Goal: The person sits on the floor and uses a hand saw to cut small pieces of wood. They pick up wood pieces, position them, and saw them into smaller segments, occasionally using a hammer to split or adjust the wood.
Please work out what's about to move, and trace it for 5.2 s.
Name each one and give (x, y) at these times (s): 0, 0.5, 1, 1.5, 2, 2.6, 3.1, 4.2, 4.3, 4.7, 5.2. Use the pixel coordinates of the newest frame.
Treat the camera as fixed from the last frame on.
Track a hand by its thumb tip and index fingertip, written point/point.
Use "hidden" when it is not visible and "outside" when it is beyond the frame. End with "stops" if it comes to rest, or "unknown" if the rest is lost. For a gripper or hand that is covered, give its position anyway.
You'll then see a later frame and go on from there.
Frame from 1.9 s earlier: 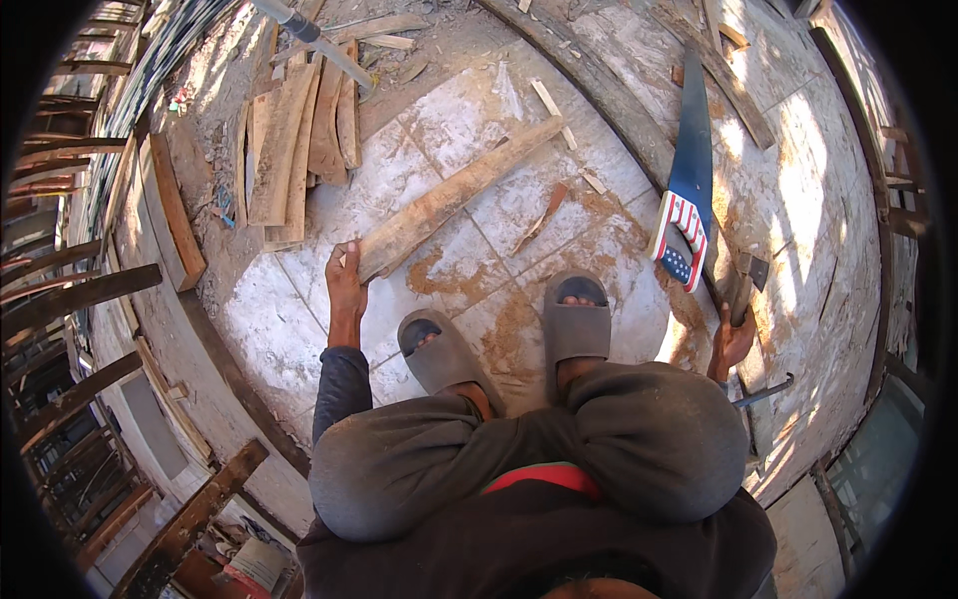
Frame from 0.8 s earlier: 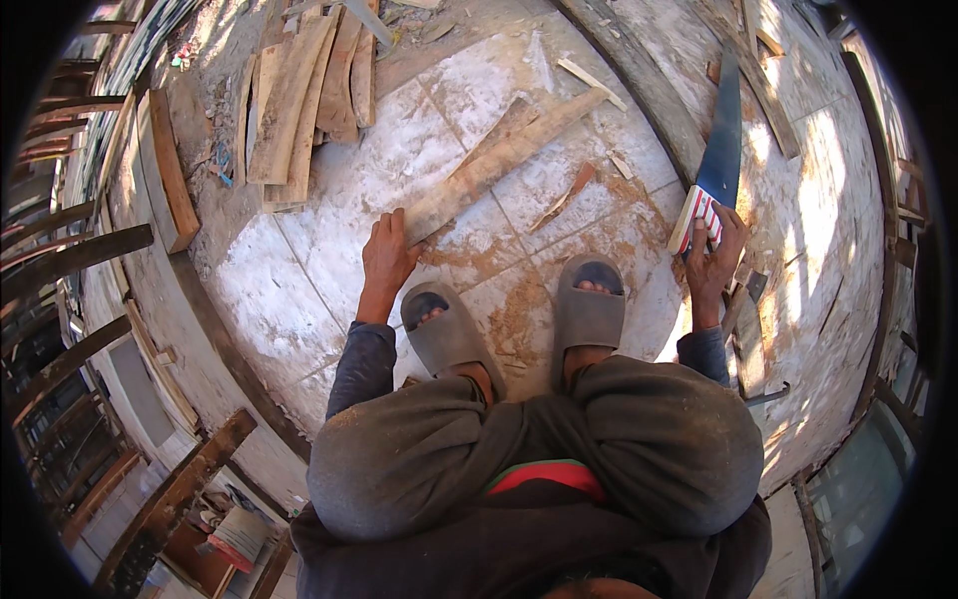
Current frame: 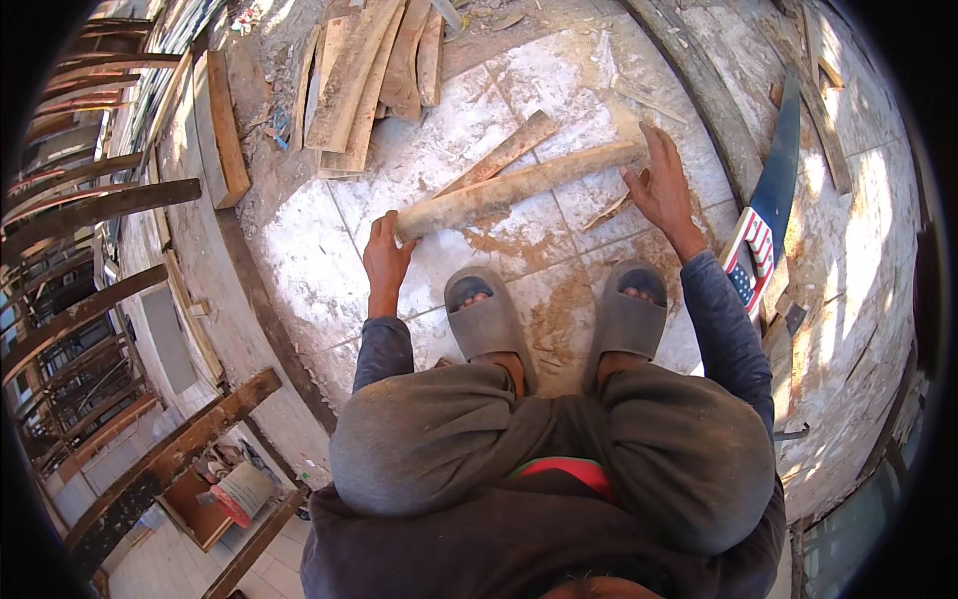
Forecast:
hand saw with stars-and-stripes handle: (772, 198) (772, 198) (772, 198) (772, 198) (772, 198) (772, 198) (772, 198) (770, 188) (769, 194) (813, 197) (713, 145)
long pale wooden plank: (521, 183) (511, 202) (505, 192) (493, 197) (516, 219) (579, 190) (628, 120) (640, 134) (636, 132) stops
shorter reddish-stained wooden plank: (482, 168) (482, 168) (482, 168) (475, 178) (504, 196) (562, 165) (596, 99) (598, 121) (596, 119) (587, 126) (586, 128)
left hand: (416, 240)/(396, 212) (440, 269)/(409, 235) (423, 260)/(398, 219) (422, 260)/(399, 208) (437, 258)/(430, 197) (484, 226)/(497, 155) (627, 167)/(628, 82) (649, 151)/(640, 101) (646, 149)/(636, 98) (637, 157)/(623, 102) (653, 128)/(616, 109)
right hand: (629, 168)/(642, 124) (603, 159)/(599, 134) (593, 166)/(595, 124) (576, 178)/(551, 130) (595, 216)/(575, 165) (643, 201)/(636, 144) (692, 145)/(676, 90) (720, 281)/(732, 256) (731, 270)/(743, 260) (804, 297)/(832, 281) (748, 251)/(765, 218)

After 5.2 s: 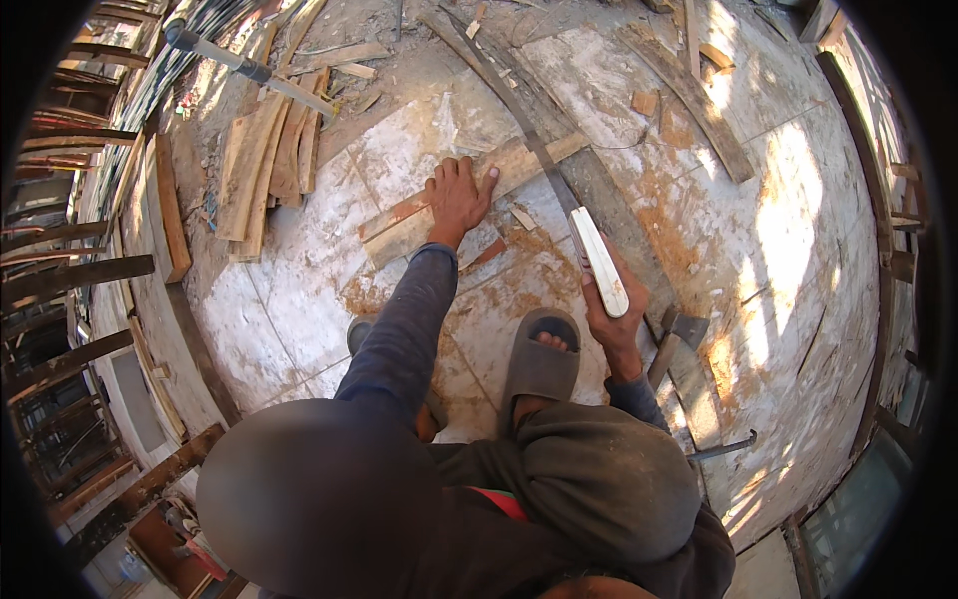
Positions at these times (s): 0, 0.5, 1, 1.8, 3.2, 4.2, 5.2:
hand saw with stars-and-stripes handle: (554, 177) (564, 193) (595, 234) (588, 224) (608, 242) (605, 243) (568, 194)
right hand: (587, 275)/(600, 236) (599, 292)/(609, 254) (633, 369)/(648, 336) (624, 335)/(634, 294) (649, 370)/(659, 342) (636, 353)/(645, 322) (593, 286)/(600, 241)

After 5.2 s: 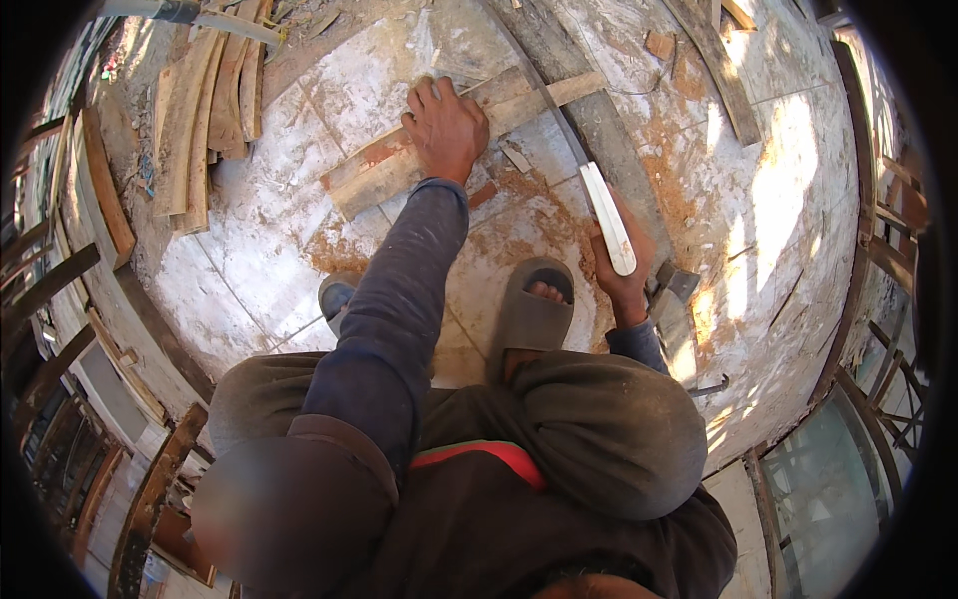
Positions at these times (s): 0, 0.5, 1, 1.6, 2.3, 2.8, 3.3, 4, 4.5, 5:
hand saw with stars-and-stripes handle: (566, 132) (547, 93) (544, 91) (542, 89) (569, 147) (556, 125) (573, 156) (580, 174) (570, 160) (560, 132)
long pale wooden plank: (469, 130) (471, 132) (471, 134) (470, 131) (476, 158) (454, 128) (457, 133) stops
shorter reddish-stained wooden plank: (419, 129) (418, 126) (419, 123) (414, 123) (425, 153) (487, 137) stops
left hand: (470, 101)/(449, 85) (467, 98)/(449, 80) (467, 100)/(450, 82) (468, 99)/(448, 80) (522, 169)/(517, 132) (488, 111)/(470, 104) (479, 92)/(462, 108) stops
right hand: (595, 242)/(608, 196) (588, 203)/(599, 161) (581, 194)/(591, 149) (585, 195)/(595, 152) (586, 255)/(602, 217) (585, 231)/(600, 191) (603, 270)/(618, 234) (613, 295)/(629, 255) (598, 263)/(612, 228) (593, 242)/(603, 203)

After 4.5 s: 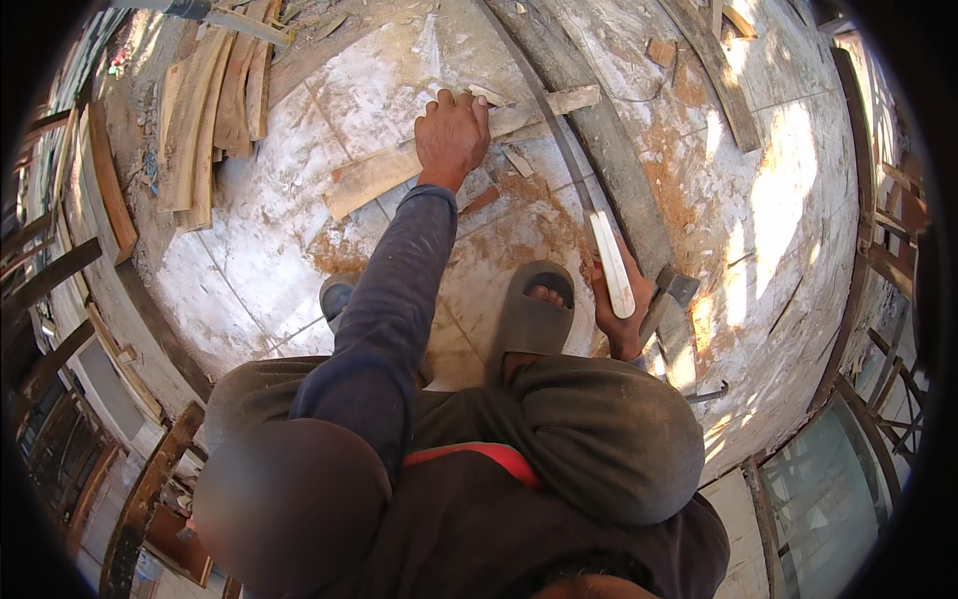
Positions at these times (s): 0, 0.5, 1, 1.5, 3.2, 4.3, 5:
hand saw with stars-and-stripes handle: (572, 165) (562, 137) (550, 113) (548, 100) (565, 140) (560, 124) (589, 179)
left hand: (482, 100)/(467, 107) (482, 102)/(466, 109) (477, 99)/(456, 95) (473, 97)/(452, 91) (465, 96)/(445, 91) (459, 83)/(436, 78) (464, 91)/(444, 85)
right hand: (598, 267)/(612, 232) (593, 247)/(604, 208) (585, 223)/(596, 185) (586, 214)/(597, 182) (600, 252)/(613, 218) (600, 244)/(612, 204) (626, 305)/(638, 271)

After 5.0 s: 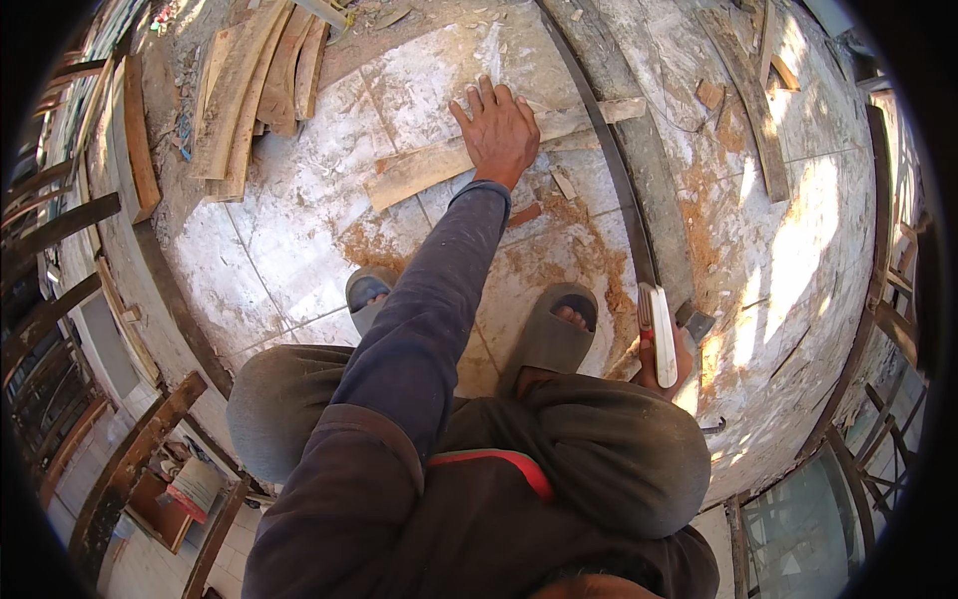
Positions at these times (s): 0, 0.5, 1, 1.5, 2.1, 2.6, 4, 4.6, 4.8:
hand saw with stars-and-stripes handle: (629, 210) (615, 159) (605, 135) (611, 130) (610, 161) (599, 165) (598, 157) (600, 151) (615, 156)
long pale wooden plank: (504, 144) (505, 137) (504, 138) (490, 113) (492, 92) (482, 93) (488, 107) (467, 108) (442, 103)
left hand: (519, 104)/(499, 95) (519, 99)/(497, 84) (519, 101)/(494, 81) (499, 71)/(475, 59) (528, 100)/(503, 57) (513, 99)/(486, 64) (507, 89)/(483, 60) (499, 118)/(497, 86) (484, 100)/(477, 79)
right hand: (647, 336)/(662, 304) (640, 285)/(654, 254) (629, 248)/(641, 215) (646, 243)/(656, 215) (630, 282)/(649, 246) (619, 271)/(637, 236) (610, 252)/(634, 217) (611, 253)/(635, 221) (619, 268)/(648, 238)

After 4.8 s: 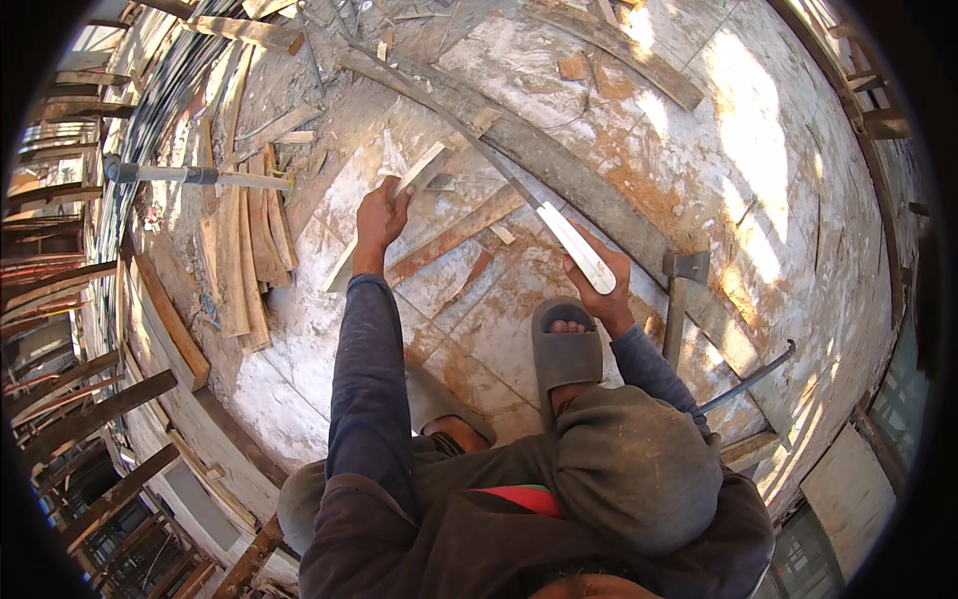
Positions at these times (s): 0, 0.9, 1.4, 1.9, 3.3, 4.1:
hand saw with stars-and-stripes handle: (509, 177) (646, 137) (628, 154) stops
long pale wooden plank: (383, 213) (412, 226) (414, 237) (349, 240) (411, 305) (289, 237)
shorter reddish-stained wooden plank: (454, 235) (454, 235) (475, 216) (386, 245) (399, 304) (265, 243)
left hand: (411, 194)/(399, 181) (445, 227)/(432, 198) (441, 256)/(442, 217) (371, 261)/(370, 225) (421, 307)/(426, 271) (283, 252)/(256, 225)
right hand: (569, 262)/(572, 222) (640, 227)/(660, 185) (603, 243)/(609, 204) (568, 336)/(576, 305) (548, 344)/(540, 327) (549, 342)/(542, 322)

